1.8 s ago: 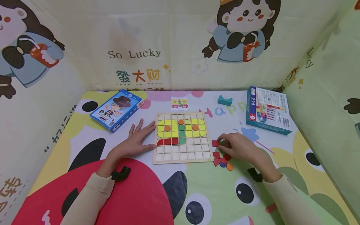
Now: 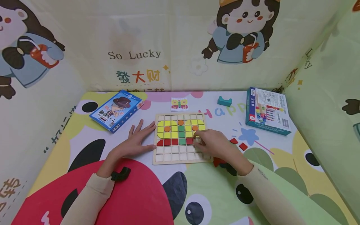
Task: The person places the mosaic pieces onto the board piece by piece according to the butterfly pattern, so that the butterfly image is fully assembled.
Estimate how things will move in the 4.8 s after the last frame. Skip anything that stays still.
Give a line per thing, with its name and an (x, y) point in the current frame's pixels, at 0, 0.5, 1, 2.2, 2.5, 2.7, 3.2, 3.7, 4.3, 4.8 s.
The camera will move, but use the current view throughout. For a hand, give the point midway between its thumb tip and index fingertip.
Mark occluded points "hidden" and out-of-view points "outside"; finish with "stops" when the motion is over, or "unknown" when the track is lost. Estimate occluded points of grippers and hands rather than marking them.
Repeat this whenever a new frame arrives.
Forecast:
red square tile: (243, 147) (244, 146) (245, 146) (246, 147) (239, 142) (229, 140) (202, 140) (197, 140) stops
right hand: (194, 144) (224, 144) (244, 150) (248, 152) (242, 148) (232, 145) (204, 144) (198, 144) (198, 145) (214, 145)

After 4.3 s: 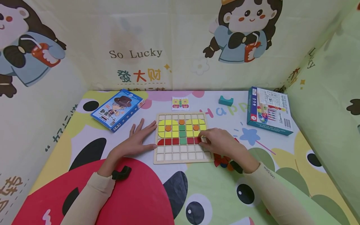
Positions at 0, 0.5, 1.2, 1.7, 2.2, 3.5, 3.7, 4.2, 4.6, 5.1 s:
red quarter-circle tile: (228, 157) (228, 157) (228, 157) (228, 157) (228, 156) (205, 139) stops
right hand: (199, 144) (215, 145) (228, 162) (226, 163) (226, 161) (202, 144) (202, 144) (203, 145) (210, 148) (216, 157)

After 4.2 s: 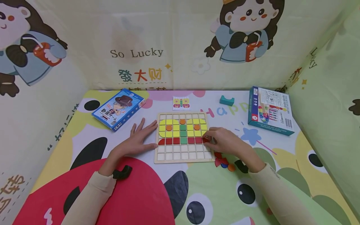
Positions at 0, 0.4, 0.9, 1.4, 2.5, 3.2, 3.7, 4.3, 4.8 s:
red quarter-circle tile: (218, 155) (218, 155) (217, 153) (217, 149) (205, 145) (168, 147) (162, 148) stops
right hand: (203, 145) (211, 148) (217, 157) (219, 154) (206, 150) (169, 153) (161, 152) (162, 152) (170, 151)

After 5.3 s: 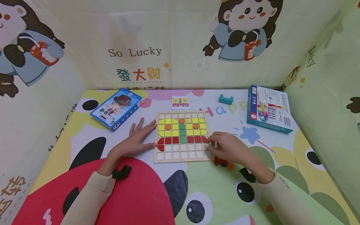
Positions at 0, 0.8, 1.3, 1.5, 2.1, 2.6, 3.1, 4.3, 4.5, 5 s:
orange round tile: (240, 153) (240, 152) (240, 152) (239, 151) (219, 146) (196, 144) (175, 147) (169, 148) stops
right hand: (207, 149) (240, 157) (241, 157) (239, 156) (219, 149) (194, 148) (173, 151) (177, 147) (191, 145) (226, 140)

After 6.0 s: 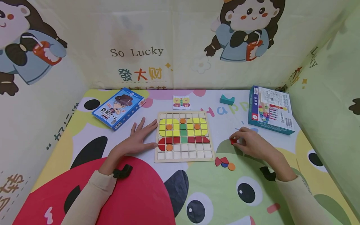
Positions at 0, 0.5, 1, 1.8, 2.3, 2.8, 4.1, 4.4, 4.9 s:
red quarter-circle tile: (233, 141) (233, 141) (232, 141) (192, 141) (177, 146) stops
right hand: (234, 145) (233, 145) (231, 145) (189, 147) (174, 152) (173, 152) (213, 149) (223, 164) (226, 170)

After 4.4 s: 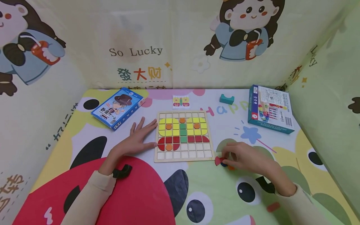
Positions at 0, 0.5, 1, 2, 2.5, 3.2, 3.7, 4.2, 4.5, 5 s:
blue round tile: (224, 164) (224, 164) (223, 165) (192, 149) (184, 146) stops
right hand: (223, 164) (226, 170) (224, 171) (192, 154) (183, 150) (186, 149) (207, 155) (217, 165) (218, 166) (220, 166)

